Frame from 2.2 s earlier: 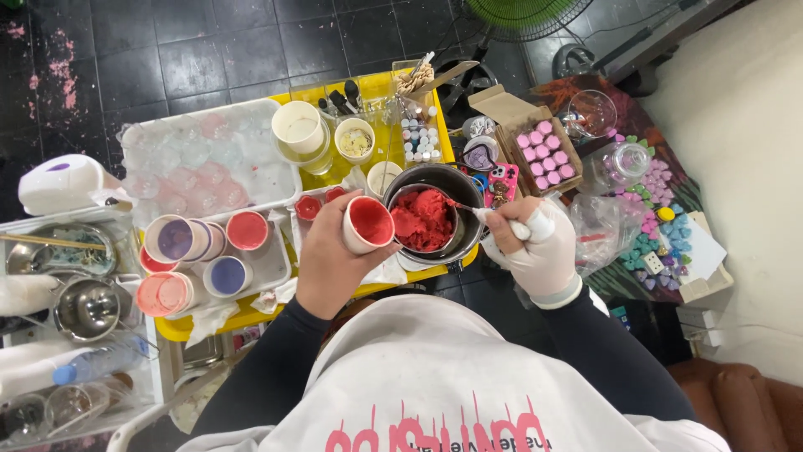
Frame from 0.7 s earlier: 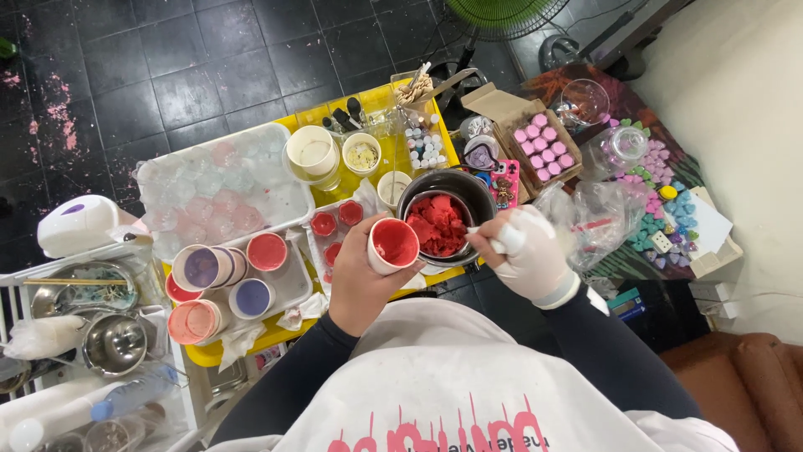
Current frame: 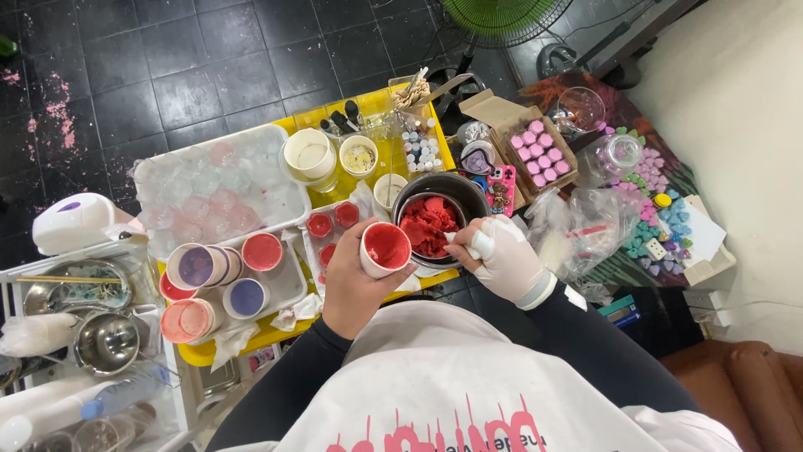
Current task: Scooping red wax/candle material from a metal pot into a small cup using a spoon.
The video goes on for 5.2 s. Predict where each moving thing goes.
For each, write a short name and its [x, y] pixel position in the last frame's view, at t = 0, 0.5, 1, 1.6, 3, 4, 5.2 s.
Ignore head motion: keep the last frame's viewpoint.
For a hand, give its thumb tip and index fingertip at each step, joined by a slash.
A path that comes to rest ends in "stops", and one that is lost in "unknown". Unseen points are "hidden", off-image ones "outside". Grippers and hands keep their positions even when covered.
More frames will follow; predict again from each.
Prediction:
white paper cup lined with red wax: [385, 249] [373, 244] stops
metal spoon with white handle: [454, 237] [461, 243] [446, 253] [435, 248] [466, 224] [457, 227] [455, 233]
left hand: [412, 268]/[375, 220] [405, 263]/[362, 218] [406, 268]/[364, 220] [410, 268]/[368, 220] [406, 266]/[363, 219] [402, 262]/[356, 217] [405, 267]/[360, 223]
right hand: [448, 252]/[457, 246] [465, 266]/[469, 255] [443, 264]/[453, 263] [430, 257]/[441, 256] [463, 233]/[476, 232] [456, 233]/[467, 230] [471, 253]/[457, 233]

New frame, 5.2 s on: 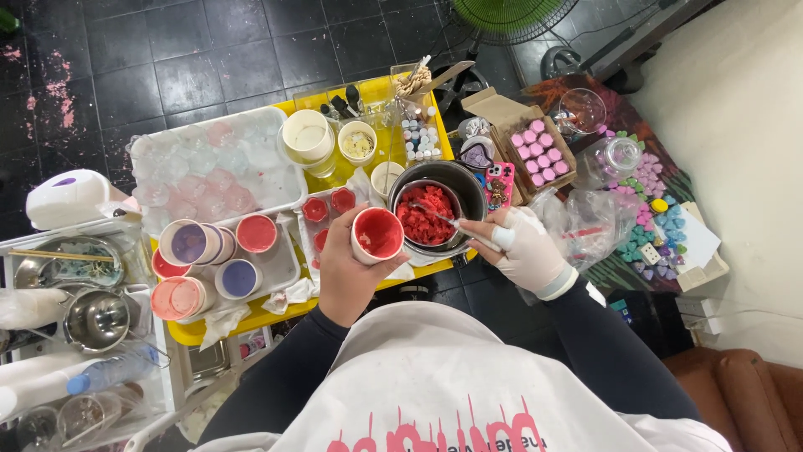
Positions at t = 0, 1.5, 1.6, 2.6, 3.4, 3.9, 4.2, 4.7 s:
white paper cup lined with red wax: [376, 236] [406, 221] [406, 223] [404, 205] [408, 230] [411, 220] [412, 216] [412, 213]
metal spoon with white handle: [459, 225] [476, 215] [475, 216] [464, 215] [472, 221] [467, 210] [480, 213] [495, 219]
left hand: [407, 257]/[364, 210] [424, 248]/[407, 194] [423, 251]/[405, 195] [418, 223]/[397, 176] [416, 268]/[410, 208] [416, 244]/[408, 192] [421, 242]/[411, 190] [416, 243]/[416, 191]
right hand: [474, 246]/[461, 225] [496, 227]/[501, 222] [493, 225]/[499, 224] [495, 200]/[491, 216] [498, 202]/[495, 217] [502, 184]/[493, 199] [519, 191]/[508, 208] [532, 204]/[522, 214]

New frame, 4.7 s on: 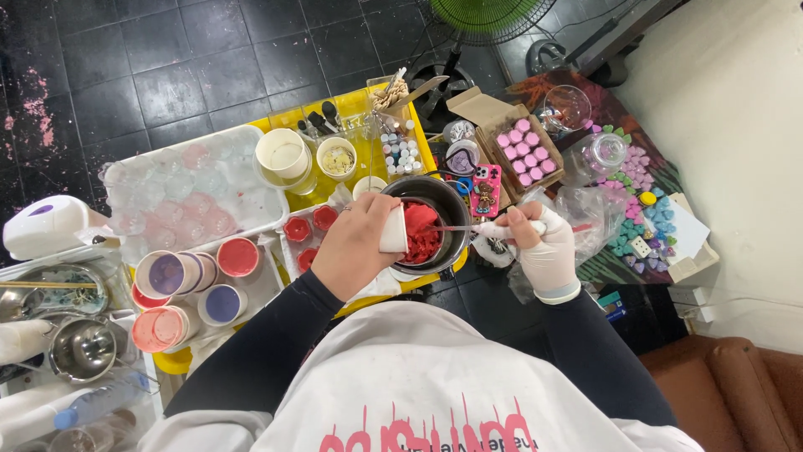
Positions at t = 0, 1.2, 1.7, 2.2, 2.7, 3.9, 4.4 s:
white paper cup lined with red wax: [393, 227] [381, 227] [378, 230] stops
metal spoon with white handle: [478, 229] [453, 245] [462, 243] [441, 240] [455, 231] [461, 229] [465, 224]
left hand: [399, 257]/[396, 205] [397, 251]/[375, 198] [395, 253]/[373, 202] [396, 255]/[371, 203] [393, 256]/[364, 208] stops
right hand: [513, 213]/[504, 223] [450, 257]/[462, 261] [460, 251]/[474, 254] [436, 252]/[444, 249] [451, 245]/[459, 240] [480, 227]/[479, 231] [491, 210]/[489, 222]

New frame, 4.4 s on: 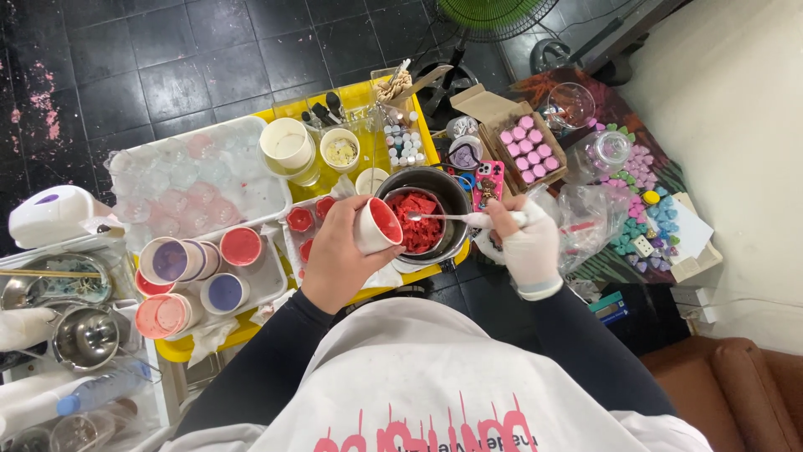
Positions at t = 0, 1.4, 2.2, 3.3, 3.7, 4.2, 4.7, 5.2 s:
white paper cup lined with red wax: [379, 226] [377, 223] [376, 223] [379, 223] [379, 224] [380, 225] [378, 225] [384, 260]
metal spoon with white handle: [468, 218] [467, 224] [480, 213] [487, 209] [494, 213] [494, 210] [499, 212] [461, 275]
left hand: [400, 250]/[366, 198] [399, 247]/[366, 198] [398, 247]/[365, 198] [401, 247]/[369, 200] [401, 248]/[369, 199] [402, 248]/[370, 199] [398, 250]/[372, 199] [404, 282]/[391, 227]
right hand: [494, 204]/[492, 216] [481, 248]/[474, 239] [492, 234]/[492, 224] [501, 232]/[501, 222] [517, 232]/[516, 226] [515, 224]/[515, 220] [525, 231]/[529, 221] [481, 318]/[484, 291]

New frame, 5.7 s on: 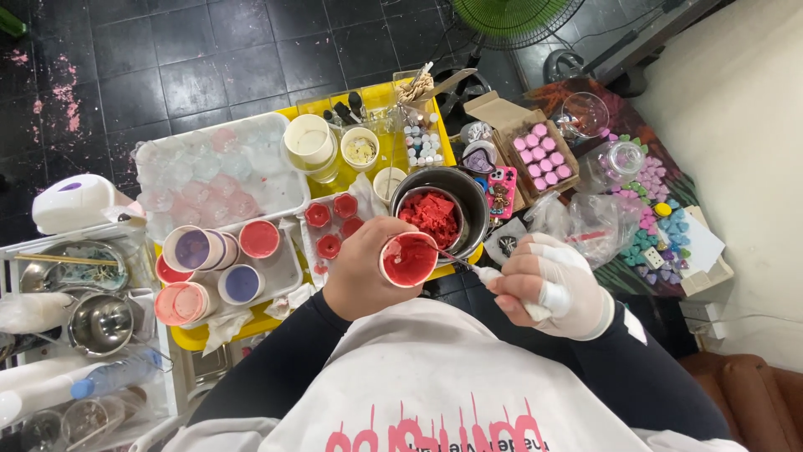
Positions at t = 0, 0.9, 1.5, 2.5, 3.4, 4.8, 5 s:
white paper cup lined with red wax: [408, 259] [408, 233] [405, 227] [411, 214] [395, 202] [396, 262] [407, 274]
metal spoon with white handle: [477, 270] [467, 252] [464, 239] [490, 226] [491, 224] [479, 275] [469, 271]
left hand: [422, 282]/[413, 233] [416, 233]/[406, 208] [408, 230]/[423, 210] [417, 242]/[411, 196] [421, 232]/[392, 180] [376, 224]/[417, 247] [394, 234]/[431, 243]
right hand: [492, 295]/[497, 288] [504, 237]/[493, 252] [494, 218]/[481, 232] [530, 206]/[518, 221] [504, 228]/[512, 234] [518, 338]/[508, 289] [504, 321]/[492, 285]

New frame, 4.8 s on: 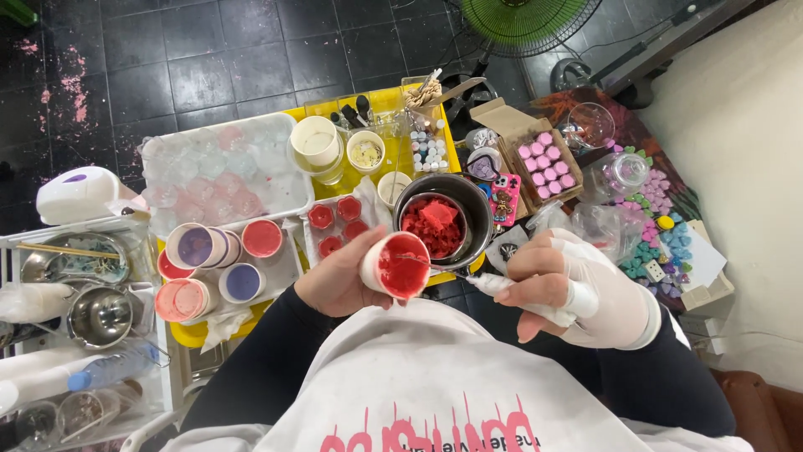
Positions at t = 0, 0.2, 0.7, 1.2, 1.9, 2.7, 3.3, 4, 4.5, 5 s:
white paper cup lined with red wax: [397, 265] [406, 277] [404, 280] [409, 265] [403, 240] [399, 244] [407, 239] [376, 213] stops
metal spoon with white handle: [478, 281] [468, 278] [468, 262] [482, 266] [470, 243] [466, 260] [471, 232] [501, 235] [499, 243] [513, 239]
left hand: [379, 226]/[418, 251] [396, 237]/[432, 247] [401, 238]/[423, 254] [402, 228]/[422, 239] [375, 215]/[400, 214] [379, 225]/[397, 215] [386, 211]/[407, 213] [350, 193]/[368, 189] [338, 198]/[363, 193] [341, 199]/[363, 196]
right hand: [514, 346]/[507, 297] [501, 329]/[491, 292] [491, 310]/[486, 277] [496, 284]/[509, 280] [506, 231]/[505, 241] [490, 272]/[495, 272] [514, 210]/[507, 220] [563, 228]/[557, 234] [538, 244]/[534, 249] [555, 240]/[550, 246]

